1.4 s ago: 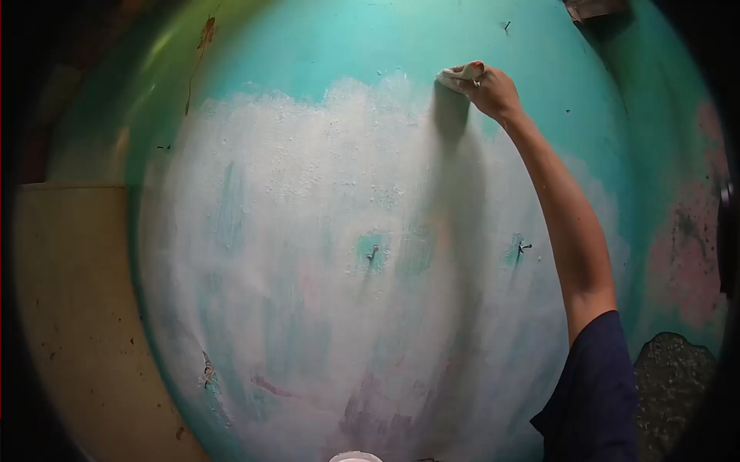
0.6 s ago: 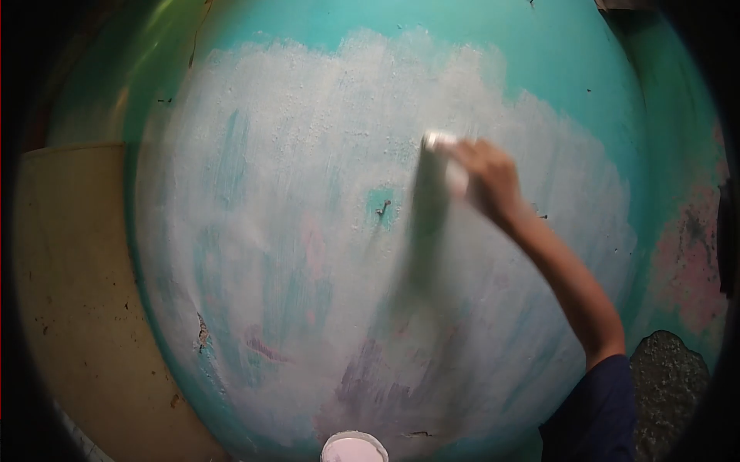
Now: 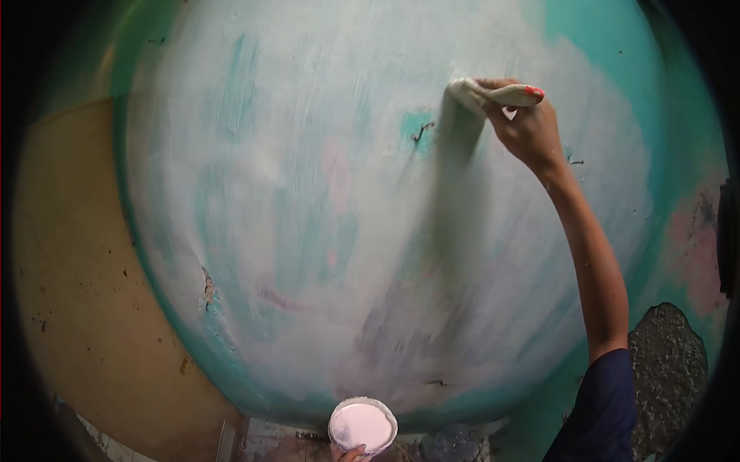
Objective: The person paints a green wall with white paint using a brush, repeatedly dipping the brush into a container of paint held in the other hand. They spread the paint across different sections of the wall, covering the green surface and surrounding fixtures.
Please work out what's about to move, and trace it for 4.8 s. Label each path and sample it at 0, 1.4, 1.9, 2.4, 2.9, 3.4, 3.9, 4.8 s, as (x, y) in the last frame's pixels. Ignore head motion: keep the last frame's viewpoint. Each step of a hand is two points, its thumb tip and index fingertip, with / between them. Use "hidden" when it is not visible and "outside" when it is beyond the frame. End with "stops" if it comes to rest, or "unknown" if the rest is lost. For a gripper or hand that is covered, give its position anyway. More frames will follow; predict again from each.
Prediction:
white paintbrush with red handle tip: (491, 95) (407, 305) (370, 378) (383, 327) (355, 394) (380, 323) (358, 388) (412, 428)
small round white paint container: (363, 427) (307, 448) (298, 457) (301, 459) (299, 461) (311, 452) (311, 450) (375, 438)
left hand: (360, 451)/(362, 444) outside/(290, 451) outside outside outside outside/(295, 460) outside/(297, 459) outside/(355, 446)
right hand: (483, 110)/(477, 95) (409, 316)/(402, 299) (374, 378)/(367, 366) (388, 337)/(380, 320) (360, 399)/(355, 390) (381, 334)/(374, 317) (360, 397)/(357, 384) (407, 429)/(410, 420)

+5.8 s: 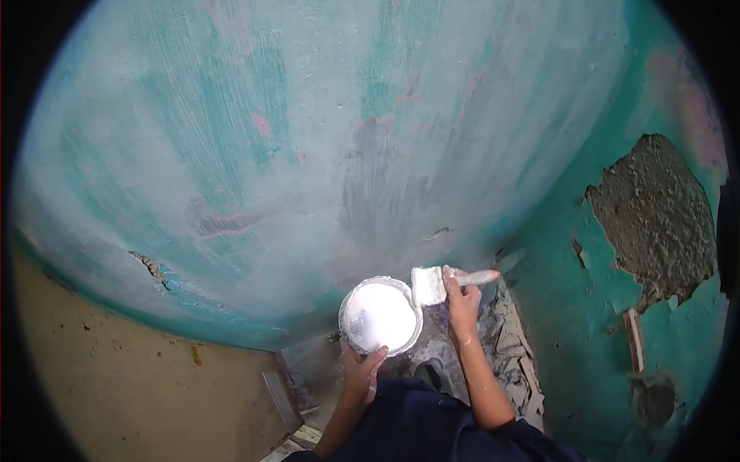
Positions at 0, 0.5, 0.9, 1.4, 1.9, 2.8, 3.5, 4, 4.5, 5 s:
white paintbrush with red handle tip: (444, 283) (438, 284) (446, 303) (467, 287) (495, 257) hidden hidden hidden (549, 38) outside
small round white paint container: (380, 316) (372, 313) (385, 311) (422, 296) (462, 280) (460, 277) (458, 268) (456, 264) (454, 276) (459, 279)
left hand: (384, 351)/(358, 324) (369, 345)/(353, 322) (383, 343)/(368, 315) (426, 327)/(401, 305) (472, 311)/(441, 299) (461, 265)/(452, 259) (457, 247)/(446, 240) (460, 247)/(448, 238) (466, 267)/(452, 258) (466, 274)/(451, 265)
right hand: (448, 277)/(447, 271) (444, 286)/(446, 276) (465, 286)/(459, 281) (479, 278)/(467, 273) (501, 248)/(494, 244) unknown

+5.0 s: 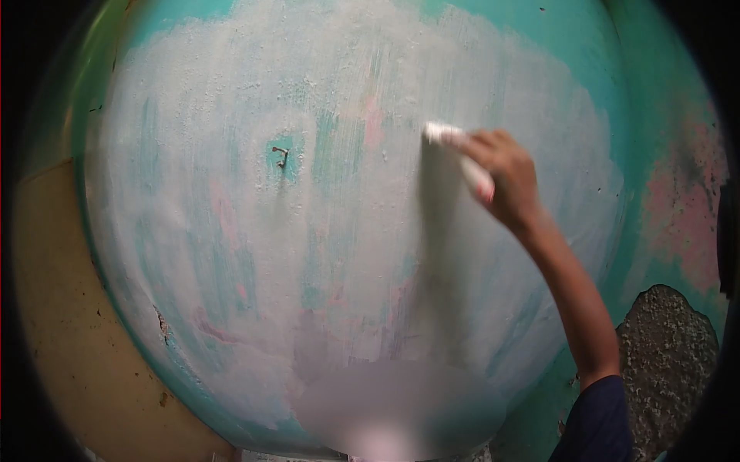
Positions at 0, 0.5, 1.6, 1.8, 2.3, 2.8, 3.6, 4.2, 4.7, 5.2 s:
white paintbrush with red handle tip: (459, 151) (444, 239) (372, 296) (368, 361) (365, 313) (378, 339) (380, 404) (389, 418) (376, 425) (389, 405)
small round white paint container: (379, 445) (358, 450) (297, 447) (288, 445) (289, 448) (289, 451) (287, 451) (297, 450) (292, 432) (286, 435)
left hand: (385, 442)/(379, 432) (357, 461)/(352, 450) (282, 461)/(285, 456) (275, 454)/(280, 450) (274, 454)/(276, 443) outside/(273, 448) outside/(272, 449) outside/(280, 447) (269, 438)/(277, 426) (261, 436)/(272, 426)
right hand: (464, 168)/(452, 151) (446, 252)/(434, 234) (380, 308)/(364, 291) (377, 361)/(366, 346) (372, 322)/(359, 304) (380, 352)/(369, 338) (372, 410)/(376, 400) (394, 417)/(400, 415) (377, 429)/(384, 426) (390, 409)/(397, 404)

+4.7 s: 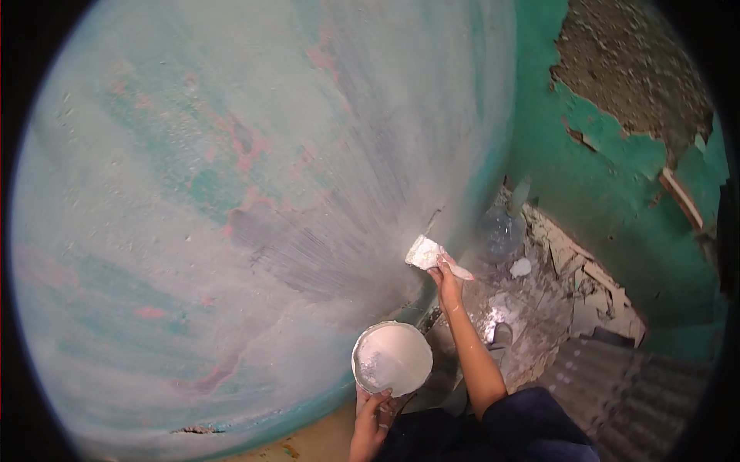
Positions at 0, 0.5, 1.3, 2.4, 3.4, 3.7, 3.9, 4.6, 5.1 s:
white paintbrush with red handle tip: (435, 258) (436, 225) (424, 217) (405, 257) (361, 232) (102, 112) (300, 246) (242, 197) (240, 180)
left hand: (388, 394)/(374, 370) (378, 397)/(369, 372) stops
right hand: (441, 260)/(441, 251) (442, 228)/(440, 217) (431, 223)/(429, 208) (412, 247)/(412, 238) (355, 220)/(360, 215) (80, 114)/(117, 84) (297, 234)/(307, 208) (230, 191)/(252, 152) (247, 199)/(222, 144)

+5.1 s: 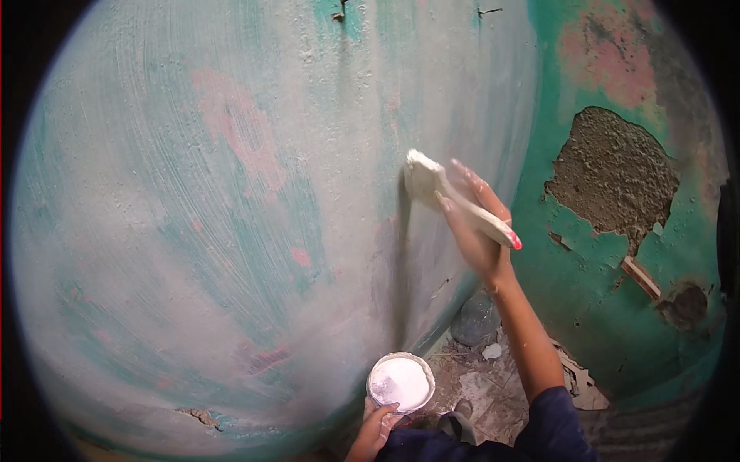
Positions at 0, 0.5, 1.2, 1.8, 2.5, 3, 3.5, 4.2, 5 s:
white paintbrush with red handle tip: (449, 195) (422, 288) (448, 244) (445, 202) (435, 425) (452, 404) (473, 374) outside outside
small round white paint container: (400, 383) (406, 378) (437, 393) (419, 414) (409, 446) (409, 454) (427, 442) (449, 411) (462, 390)
left hand: (394, 408)/(384, 389) (412, 404)/(392, 391) (446, 403)/(417, 398) (436, 431)/(403, 424) outside/(397, 461) outside outside/(410, 457) (456, 420)/(420, 415) (454, 393)/(428, 389)
right hand: (445, 205)/(449, 178) (437, 289)/(419, 281) (449, 238)/(434, 230) (452, 200)/(435, 188) (434, 426)/(428, 417) (453, 400)/(449, 390) (474, 369)/(470, 362) outside outside

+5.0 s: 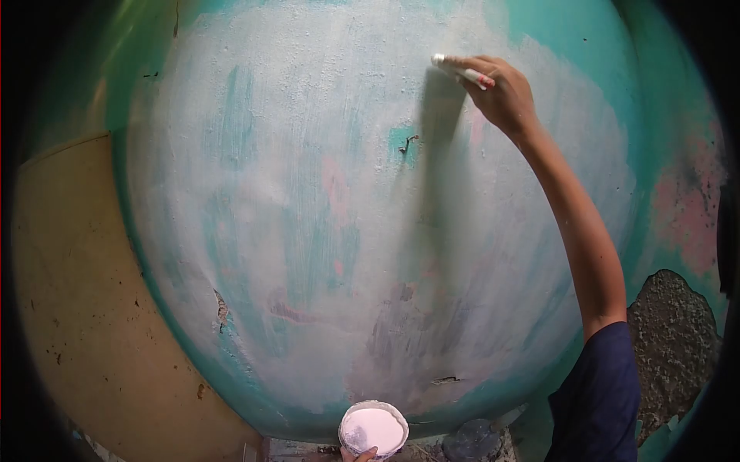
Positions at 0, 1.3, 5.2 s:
white paintbrush with red handle tip: (459, 69) (432, 280) hidden
left hand: (365, 424)/(355, 411) (362, 456)/(361, 448) unknown
right hand: (460, 85)/(451, 71) (440, 280)/(428, 274) unknown

